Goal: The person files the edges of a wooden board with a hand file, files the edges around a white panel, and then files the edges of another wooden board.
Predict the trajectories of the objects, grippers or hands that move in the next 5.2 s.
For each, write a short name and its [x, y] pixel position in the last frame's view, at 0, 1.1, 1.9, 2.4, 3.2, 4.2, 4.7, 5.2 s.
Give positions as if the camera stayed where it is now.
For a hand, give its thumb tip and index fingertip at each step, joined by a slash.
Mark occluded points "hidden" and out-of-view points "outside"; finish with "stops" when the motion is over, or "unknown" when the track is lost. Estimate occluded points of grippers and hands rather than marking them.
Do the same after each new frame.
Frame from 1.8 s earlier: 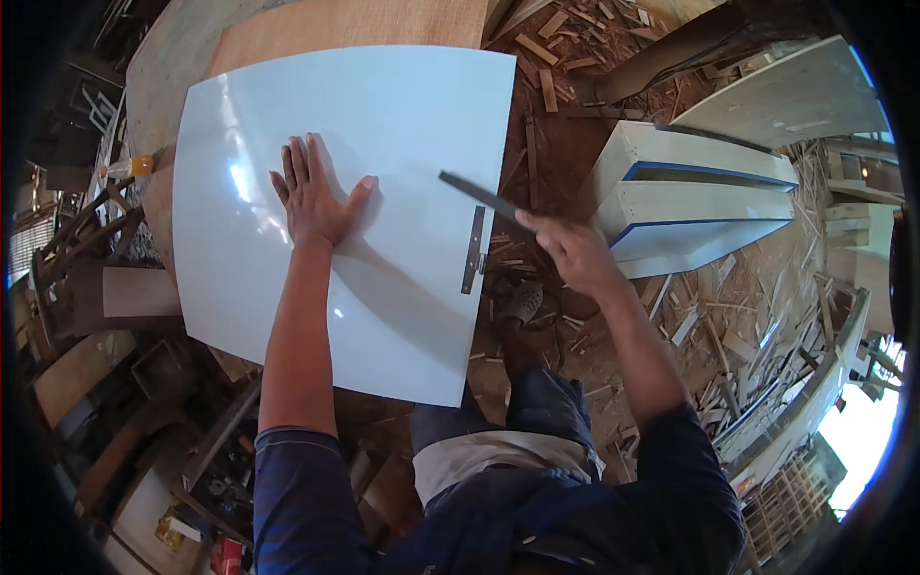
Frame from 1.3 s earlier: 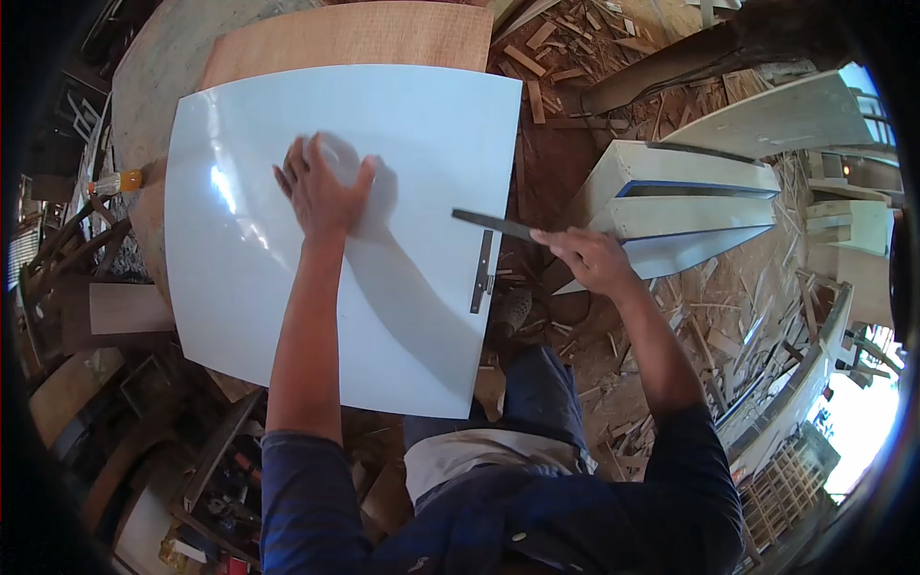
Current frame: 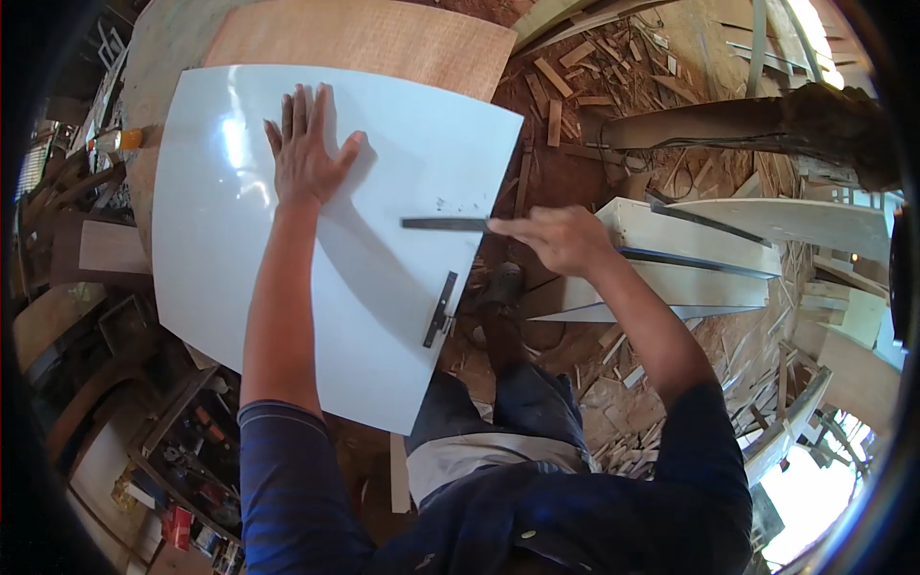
metal hand file with red and black handle: [482, 226] [487, 183] [474, 147] [495, 145] [516, 129] [606, 158] [571, 226] [497, 139]
right hand: [524, 235]/[495, 225] [528, 194]/[501, 181] [516, 159]/[489, 146] [536, 160]/[512, 148] [551, 144]/[531, 128] [609, 201]/[613, 173] [583, 252]/[586, 242] [515, 166]/[518, 174]

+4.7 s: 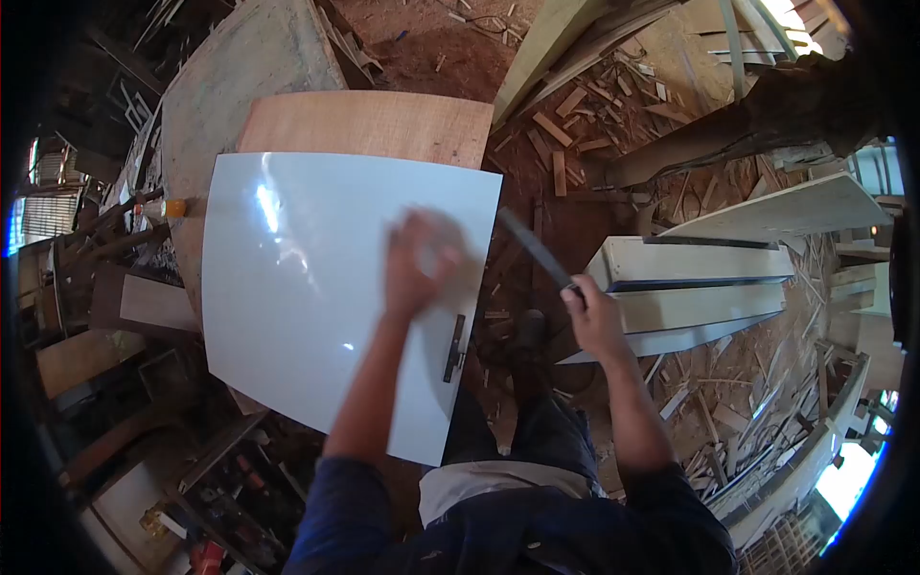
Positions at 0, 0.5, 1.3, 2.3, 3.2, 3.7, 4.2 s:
metal hand file with red and black handle: [555, 270] [485, 206] [501, 196] [541, 273] [480, 289] [463, 289] [492, 308]
left hand: [451, 258]/[428, 217] [397, 225]/[352, 180] [398, 225]/[352, 180] [509, 357]/[511, 322] unknown
right hand: [567, 291]/[571, 283] [501, 227]/[507, 233] [510, 208]/[517, 218] [548, 287]/[547, 294] [485, 297]/[496, 310] [473, 303]/[488, 314] [485, 315]/[495, 325]

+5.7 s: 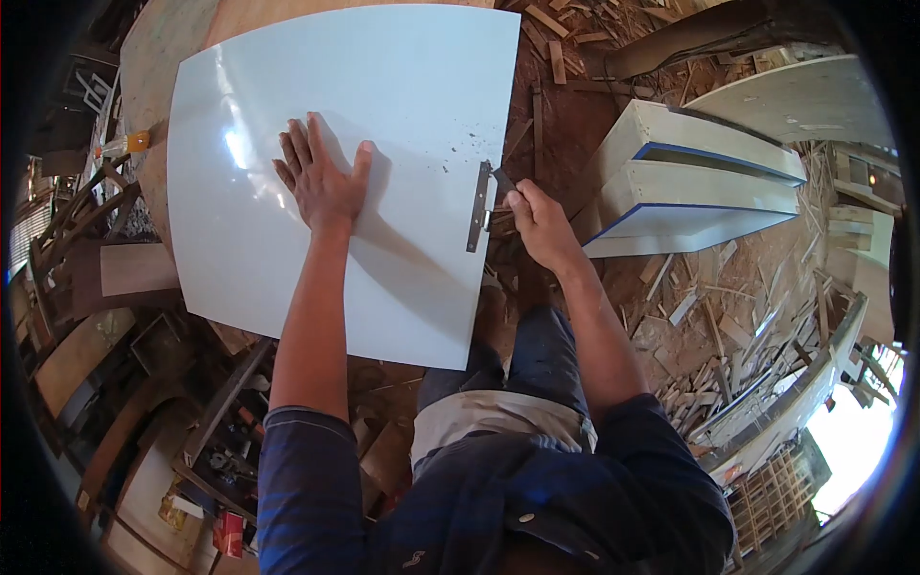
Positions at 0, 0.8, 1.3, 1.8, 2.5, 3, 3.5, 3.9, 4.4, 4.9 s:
metal hand file with red and black handle: [526, 206] [536, 212] [524, 223] [521, 234] [530, 248] [526, 201] [528, 204] [553, 161] [552, 149] [540, 199]
right hand: [510, 194]/[514, 198] [524, 200]/[521, 208] [511, 208]/[515, 214] [504, 214]/[508, 221] [518, 222]/[515, 223] [491, 206]/[502, 203] [488, 207]/[505, 199] [518, 109]/[531, 114] [531, 99]/[522, 122] [499, 159]/[513, 183]

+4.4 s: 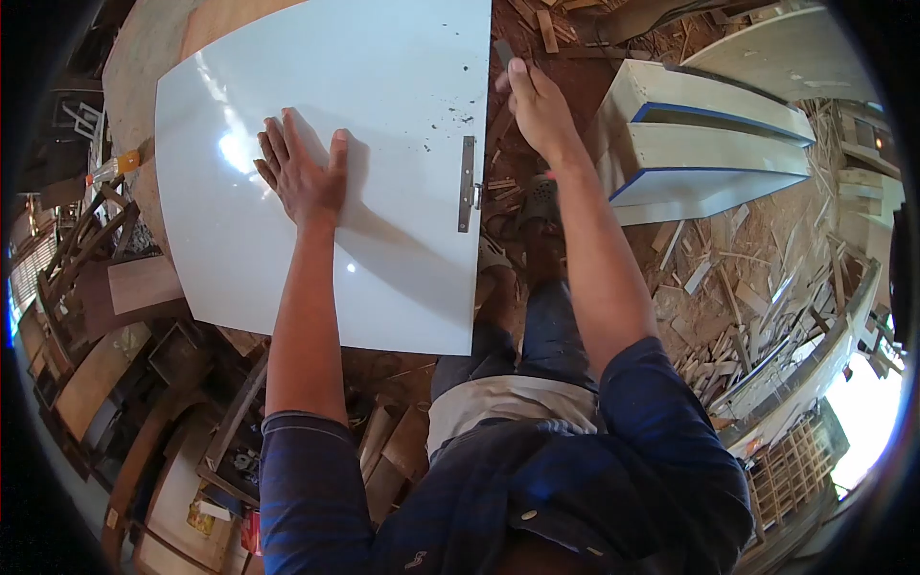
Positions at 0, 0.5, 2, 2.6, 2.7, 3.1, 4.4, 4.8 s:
metal hand file with red and black handle: [539, 115] [532, 170] [530, 90] [531, 78] [527, 52] [539, 10] [652, 233] [635, 258]
right hand: [510, 64]/[504, 91] [482, 131]/[502, 155] [481, 49]/[504, 92] [477, 41]/[504, 86] [478, 16]/[502, 63] outside/[500, 9] [637, 198]/[628, 230] [617, 223]/[606, 248]

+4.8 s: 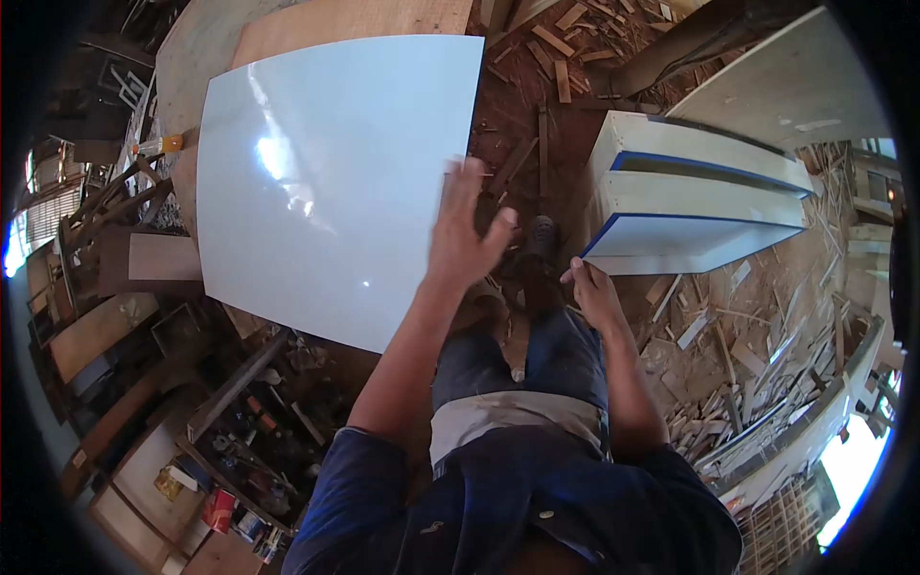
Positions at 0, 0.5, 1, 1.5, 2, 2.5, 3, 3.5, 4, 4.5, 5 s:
metal hand file with red and black handle: [592, 293] [520, 320] [496, 331] [487, 308] [494, 333] [497, 345] [448, 311] [446, 323] [465, 334] [442, 345] [441, 355]
left hand: [516, 218]/[465, 162] [350, 229]/[315, 206] [329, 192]/[281, 167] unknown
right hand: [575, 259]/[568, 282] [486, 301]/[498, 306] [447, 324]/[468, 324] [433, 311]/[463, 314] [452, 327]/[478, 330] [489, 339]/[489, 344] [440, 309]/[454, 315] [440, 321]/[455, 329] [450, 326]/[462, 338] [437, 340]/[449, 348] [437, 356]/[448, 364]

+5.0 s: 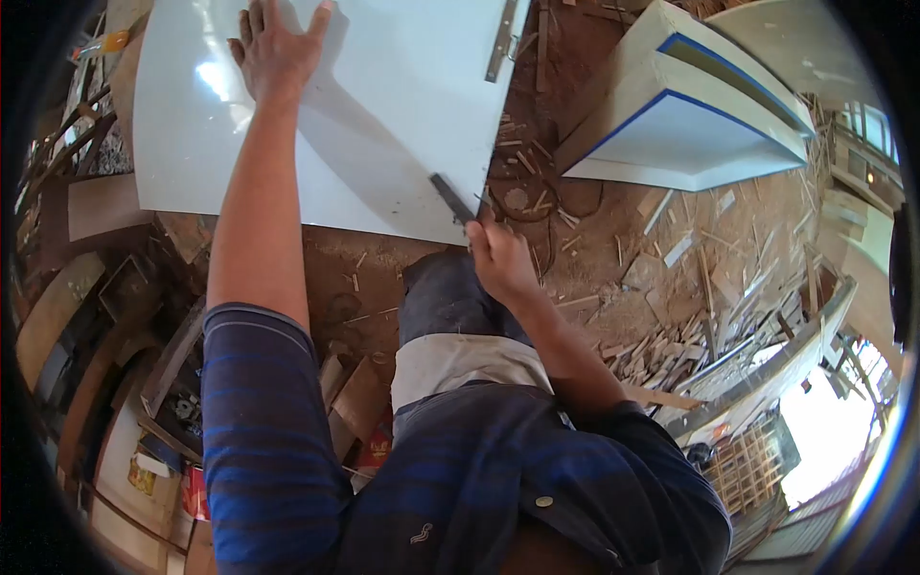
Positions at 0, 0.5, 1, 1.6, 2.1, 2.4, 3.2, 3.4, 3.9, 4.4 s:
metal hand file with red and black handle: [477, 230] [479, 237] [476, 243] [597, 264] [534, 258] [497, 234] [508, 270] [534, 240] [522, 227] [522, 204]
left hand: [332, 9]/outside [323, 13]/outside [328, 8]/outside [503, 216]/[478, 142] [345, 132]/[318, 103] [313, 72]/[257, 46] unknown
right hand: [476, 231]/[485, 244] [476, 231]/[484, 247] [476, 232]/[482, 246] [597, 247]/[580, 266] [518, 257]/[526, 242] [467, 233]/[481, 228] [478, 252]/[481, 241] [513, 242]/[522, 225] [494, 219]/[505, 216] [492, 195]/[507, 196]

